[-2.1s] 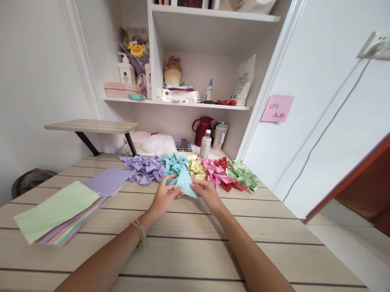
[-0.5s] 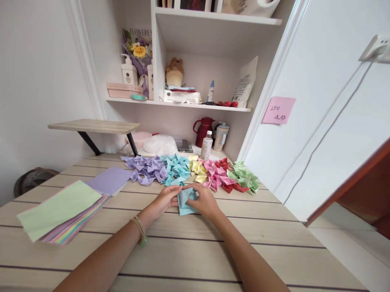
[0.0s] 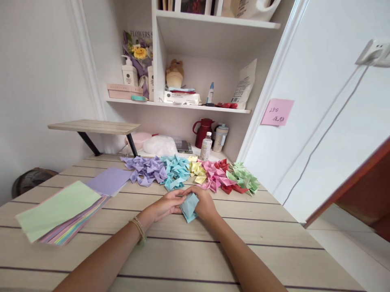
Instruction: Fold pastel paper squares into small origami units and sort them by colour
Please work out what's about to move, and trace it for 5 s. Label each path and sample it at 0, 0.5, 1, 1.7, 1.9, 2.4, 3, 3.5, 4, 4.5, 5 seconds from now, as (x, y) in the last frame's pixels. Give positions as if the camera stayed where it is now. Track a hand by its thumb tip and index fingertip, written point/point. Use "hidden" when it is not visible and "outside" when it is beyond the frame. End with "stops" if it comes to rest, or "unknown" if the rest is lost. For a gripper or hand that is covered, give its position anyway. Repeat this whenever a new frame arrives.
light blue origami paper: (189, 207) (178, 201) (187, 195) (183, 192) (180, 191) (180, 190) (184, 192) (185, 192) (183, 191) (183, 188) (181, 194)
left hand: (186, 199)/(189, 193) (179, 189)/(175, 184) (182, 192)/(181, 190) (184, 195)/(183, 188) (181, 189)/(181, 189) (181, 189)/(180, 189) (183, 193)/(182, 187) (182, 192)/(183, 187) (179, 187)/(178, 186) (183, 192)/(181, 183) (183, 195)/(183, 195)
right hand: (189, 201)/(183, 196) (188, 200)/(185, 196) (193, 187)/(196, 186) (190, 191)/(188, 188) (189, 190)/(186, 191) (187, 192)/(186, 193) (191, 193)/(186, 188) (191, 188)/(191, 187) (189, 188)/(190, 187) (188, 194)/(187, 188) (186, 195)/(182, 196)

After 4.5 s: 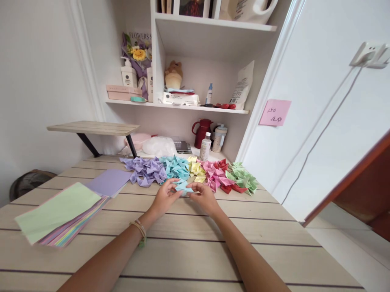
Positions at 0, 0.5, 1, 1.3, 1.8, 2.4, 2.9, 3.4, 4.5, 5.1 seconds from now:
light blue origami paper: (183, 188) (181, 195) (181, 190) (184, 192) (184, 191) (184, 191) (184, 194) (183, 194) (183, 198) (182, 197)
left hand: (183, 193)/(181, 183) (183, 195)/(183, 195) (185, 197)/(181, 188) (184, 194)/(183, 191) (187, 197)/(187, 190) (182, 192)/(182, 189) (185, 195)/(182, 192) (183, 194)/(183, 196) stops
right hand: (188, 194)/(187, 188) (186, 195)/(182, 196) (189, 195)/(183, 192) (189, 198)/(187, 195) (190, 195)/(184, 191) (186, 192)/(184, 188) (186, 196)/(184, 189) (186, 196)/(182, 189) (184, 193)/(185, 197) (184, 193)/(186, 196)

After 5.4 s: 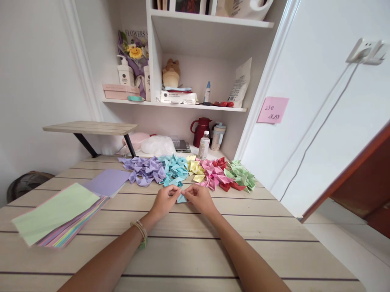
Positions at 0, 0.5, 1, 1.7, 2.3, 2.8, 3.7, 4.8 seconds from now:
light blue origami paper: (181, 196) (181, 196) (181, 197) (180, 196) (180, 196) (180, 194) (180, 187) (183, 189)
left hand: (182, 192)/(182, 195) (181, 192)/(182, 194) (181, 192)/(181, 194) (182, 192)/(182, 195) (181, 191)/(181, 194) (179, 187)/(179, 186) (182, 190)/(177, 189) (181, 188)/(180, 188)
right hand: (183, 192)/(185, 196) (183, 192)/(185, 197) (182, 193)/(185, 196) (182, 193)/(185, 197) (183, 193)/(184, 197) (184, 192)/(183, 195) (179, 197)/(182, 189) (188, 187)/(189, 183)

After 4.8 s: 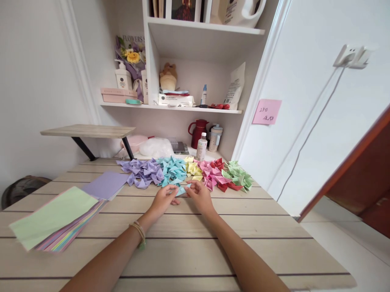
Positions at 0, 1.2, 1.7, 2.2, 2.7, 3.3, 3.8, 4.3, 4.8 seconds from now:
light blue origami paper: (182, 190) (173, 184) hidden hidden hidden hidden hidden hidden hidden
light green origami paper: (54, 216) (54, 216) (54, 216) (54, 216) (59, 218) (191, 199) (181, 188) (188, 181) (182, 184)
left hand: (180, 189)/(179, 189) (175, 188)/(171, 182) (178, 193)/(180, 191) (180, 197)/(181, 193) (179, 197)/(181, 192) (180, 195)/(171, 176) (174, 188)/(172, 184) (176, 187)/(170, 189) (179, 190)/(168, 178)
right hand: (186, 188)/(187, 184) (194, 184)/(193, 183) (186, 192)/(182, 186) (109, 205)/(93, 194) (94, 218)/(95, 222) (202, 190)/(206, 188) (188, 198)/(187, 187) (196, 185)/(194, 184) (190, 190)/(187, 192)

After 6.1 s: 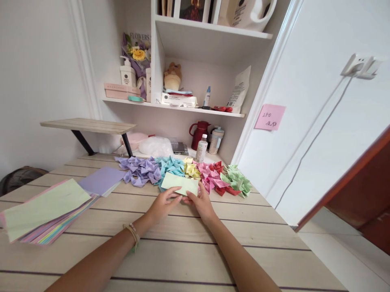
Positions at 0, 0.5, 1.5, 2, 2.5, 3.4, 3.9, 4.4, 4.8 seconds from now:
left hand: (181, 199)/(182, 189) (179, 197)/(178, 194) (178, 194)/(175, 189) (178, 195)/(176, 191) (179, 197)/(178, 192) (181, 201)/(181, 199) (183, 207)/(184, 203) (177, 193)/(176, 194) (177, 194)/(173, 189)
right hand: (188, 191)/(189, 181) (188, 191)/(187, 191) (188, 190)/(190, 197) (189, 190)/(190, 199) (188, 191)/(190, 199) (187, 191)/(187, 197) unknown

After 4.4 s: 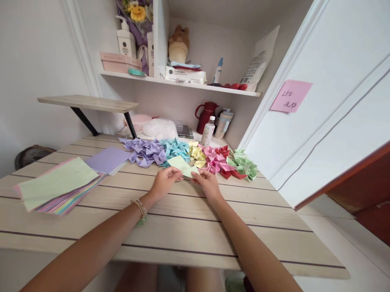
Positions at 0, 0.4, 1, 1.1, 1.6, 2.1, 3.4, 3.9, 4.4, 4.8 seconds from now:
right hand: (194, 173)/(194, 176) (193, 174)/(196, 168) (192, 175)/(191, 173) (191, 177)/(191, 171) (193, 175)/(195, 175) (192, 175)/(194, 179) (192, 179)/(195, 175) (189, 179)/(189, 179) (187, 180)/(185, 179) (187, 179)/(185, 179)

